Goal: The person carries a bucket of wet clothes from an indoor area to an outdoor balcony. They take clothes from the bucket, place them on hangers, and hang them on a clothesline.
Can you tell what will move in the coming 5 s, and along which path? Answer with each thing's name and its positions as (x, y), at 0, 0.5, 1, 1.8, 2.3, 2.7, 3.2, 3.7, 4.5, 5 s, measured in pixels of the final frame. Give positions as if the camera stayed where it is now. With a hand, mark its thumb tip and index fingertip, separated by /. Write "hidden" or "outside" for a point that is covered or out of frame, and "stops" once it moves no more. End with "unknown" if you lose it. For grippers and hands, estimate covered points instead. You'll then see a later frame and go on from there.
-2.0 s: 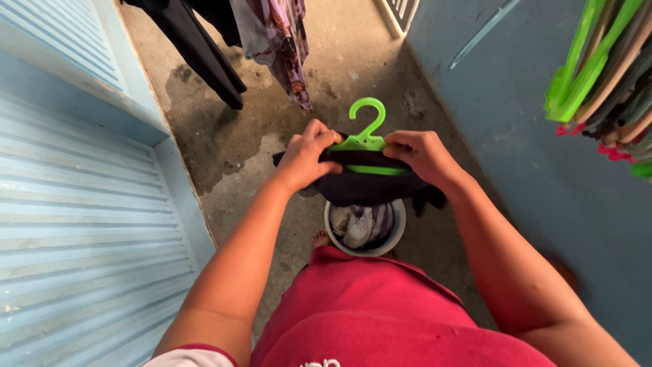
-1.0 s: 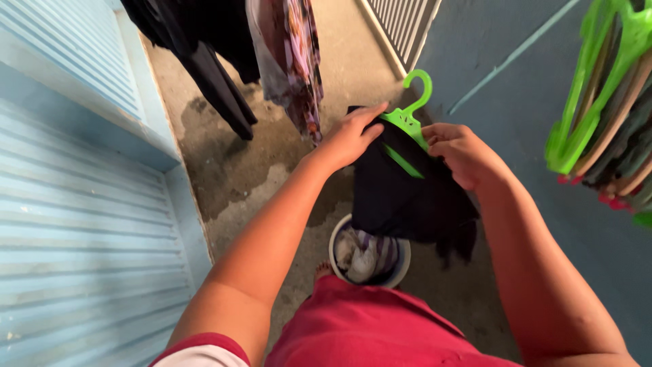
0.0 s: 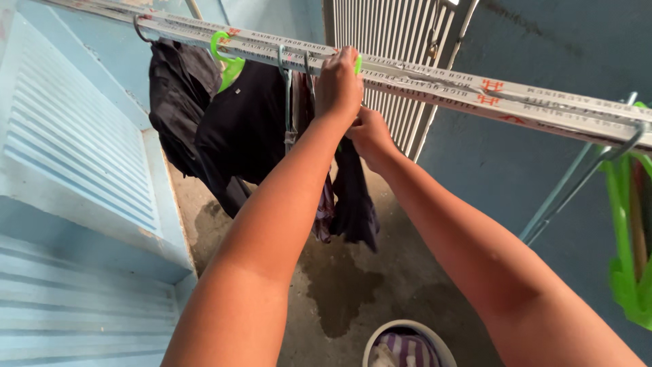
black shirt: (352, 194) (341, 204) (333, 209) stops
green plastic hanger: (358, 66) (338, 67) hidden hidden hidden hidden hidden hidden (478, 212) hidden
cream patterned shirt: (382, 357) (382, 357) (382, 357) (382, 357) outside outside outside outside outside outside
green plastic hanger: (624, 234) (624, 234) (624, 234) (624, 234) (624, 234) (624, 234) (624, 234) (624, 234) (606, 186) (547, 275)
left hand: (358, 74)/(355, 59) (348, 102)/(337, 76) (378, 285)/(376, 281) outside outside outside outside outside/(577, 355) outside outside/(574, 350)
right hand: (343, 128)/(341, 119) (343, 144)/(349, 127) (403, 317)/(395, 309) outside outside/(384, 347) outside outside outside outside (582, 332)/(579, 336)

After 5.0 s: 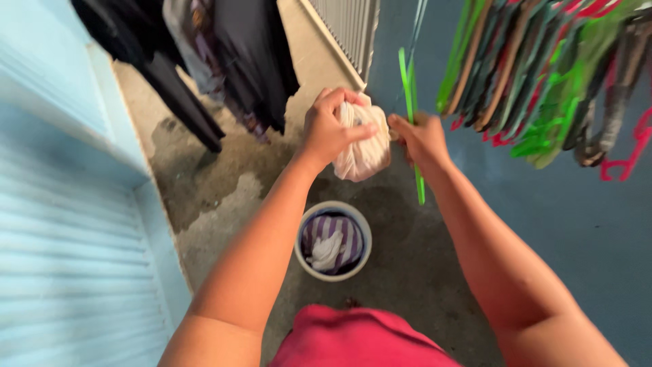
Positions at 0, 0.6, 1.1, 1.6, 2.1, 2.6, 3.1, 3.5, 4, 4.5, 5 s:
cream patterned shirt: (362, 143) (289, 192) (260, 156) (296, 161) (305, 161) (286, 166) (295, 164) (284, 157) (293, 160) (299, 155) (288, 177)
green plastic hanger: (412, 117) (342, 157) (357, 157) (347, 150) (372, 143) (375, 149) (370, 161) (358, 157) (344, 138) (359, 139) (364, 161)
left hand: (372, 127)/(359, 107) (296, 193)/(290, 173) (261, 155)/(261, 149) (310, 203)/(317, 180) (308, 183)/(307, 173) (299, 183)/(289, 175) (291, 170)/(291, 167) (308, 174)/(317, 170) (312, 172)/(310, 155) (309, 169)/(319, 165) (286, 156)/(288, 153)
right hand: (391, 117)/(396, 130) (336, 168)/(334, 178) (332, 182)/(346, 173) (338, 165)/(338, 173) (348, 168)/(359, 163) (358, 177)/(367, 173) (353, 187)/(362, 183) (345, 169)/(346, 160) (335, 161)/(342, 164) (344, 162)/(351, 161) (368, 168)/(373, 164)

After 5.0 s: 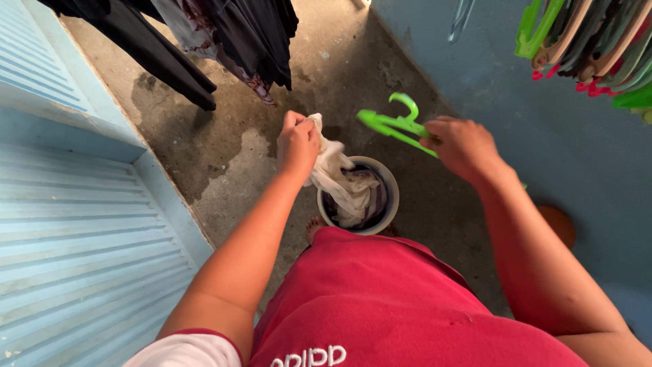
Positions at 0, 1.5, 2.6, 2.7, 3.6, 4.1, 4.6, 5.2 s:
cream patterned shirt: (334, 173) (330, 179) (332, 174) (330, 170) (367, 163) (367, 150) (361, 119) (251, 21)
green plastic hanger: (413, 129) (353, 101) (328, 146) (319, 130) (370, 104) (371, 104) (347, 10) outside
left hand: (313, 130)/(314, 126) (326, 124)/(315, 129) (302, 151)/(292, 149) (299, 140)/(292, 137) (302, 135)/(283, 125) (260, 95)/(263, 93) (309, 20)/outside outside
right hand: (422, 141)/(426, 134) (375, 165)/(374, 160) (415, 145)/(413, 135) (404, 136)/(402, 127) (387, 111)/(387, 98) (400, 114)/(396, 95) (366, 29)/(357, 8) outside

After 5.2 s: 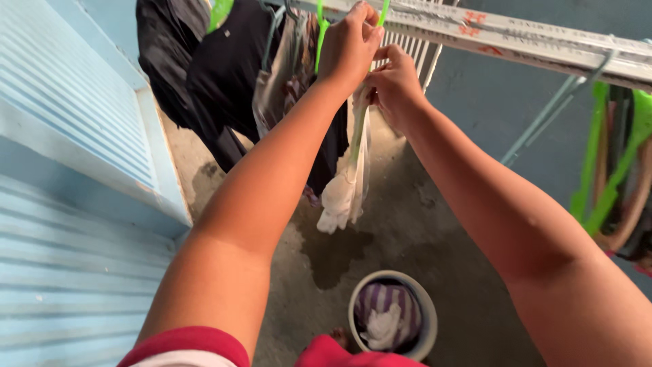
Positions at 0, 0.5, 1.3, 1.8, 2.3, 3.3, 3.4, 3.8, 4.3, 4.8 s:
cream patterned shirt: (348, 173) (338, 159) (329, 148) (348, 144) stops
green plastic hanger: (367, 76) (339, 28) hidden hidden hidden hidden hidden hidden (342, 60) (342, 60)
small white garment: (382, 326) (382, 326) (382, 326) (382, 326) (382, 326) (379, 332) (380, 335) (395, 348) (454, 309) (570, 252)
left hand: (382, 28)/(373, 21) (343, 25)/(338, 14) (346, 64)/(336, 63) (371, 252)/(368, 248) (394, 326)/(391, 323) (367, 348)/(360, 344) (373, 346)/(360, 335) (403, 342)/(388, 323) (466, 281)/(463, 285) (591, 201)/(599, 219)
right hand: (362, 73)/(369, 59) (333, 66)/(338, 55) (333, 98)/(345, 85) (382, 262)/(382, 257) (423, 333)/(419, 328) (375, 335)/(380, 327) (378, 339)/(383, 331) (403, 358)/(405, 319) (560, 288)/(545, 274) outside

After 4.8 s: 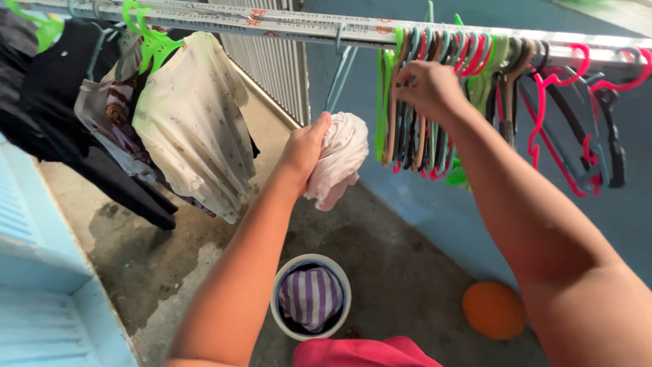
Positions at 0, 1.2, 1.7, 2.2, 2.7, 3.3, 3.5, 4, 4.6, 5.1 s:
small white garment: (337, 158) (334, 162) (327, 184) (322, 250) (294, 246) (272, 250) (282, 243) (296, 263) (309, 259) (283, 256)
green plastic hanger: (385, 97) (394, 103) (364, 157) (347, 235) (332, 237) (311, 239) (311, 248) (322, 224) (315, 231) (302, 237)
left hand: (326, 113)/(346, 129) (317, 122)/(337, 135) (324, 162)/(329, 166) (323, 272)/(316, 238) (265, 239)/(258, 241) (245, 211)/(256, 210) (251, 212)/(264, 212) (270, 234)/(266, 239) (307, 263)/(302, 254) (271, 230)/(275, 229)
right hand: (394, 95)/(401, 81) (402, 80)/(405, 65) (361, 157)/(366, 126) (332, 232)/(335, 246) (317, 224)/(319, 233) (306, 269)/(299, 244) (314, 275)/(306, 251) (317, 236)/(315, 244) (305, 234)/(306, 245) (288, 260)/(296, 251)

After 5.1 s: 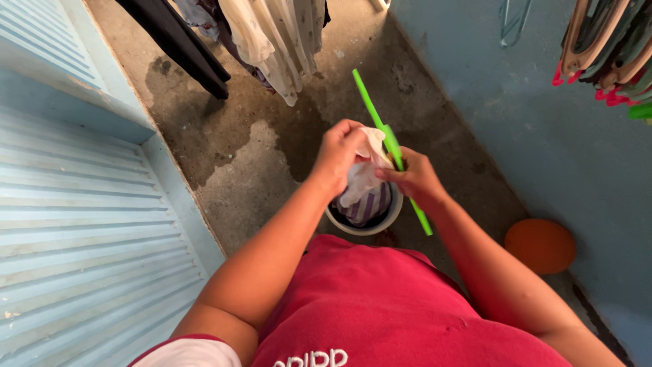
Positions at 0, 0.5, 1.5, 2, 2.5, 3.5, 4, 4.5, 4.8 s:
small white garment: (367, 165) (370, 173) (358, 168) (353, 169) (359, 180) (341, 176) (344, 169) (334, 154) (340, 150)
green plastic hanger: (392, 148) (421, 140) (405, 145) (381, 146) (401, 116) (344, 149) (343, 136) (330, 119) (335, 117)
left hand: (362, 133)/(366, 134) (345, 145)/(345, 149) (326, 152)/(344, 131) (346, 147)/(355, 137) (368, 144)/(363, 142) (313, 157)/(307, 155) (313, 147)/(303, 143) (303, 132)/(298, 123) (304, 128)/(300, 118)
right hand: (375, 173)/(384, 164) (408, 158)/(408, 157) (406, 155)/(412, 145) (387, 150)/(391, 142) (368, 170)/(368, 156) (441, 147)/(446, 123) (434, 154)/(414, 124) (417, 123)/(408, 113) (409, 117)/(405, 100)

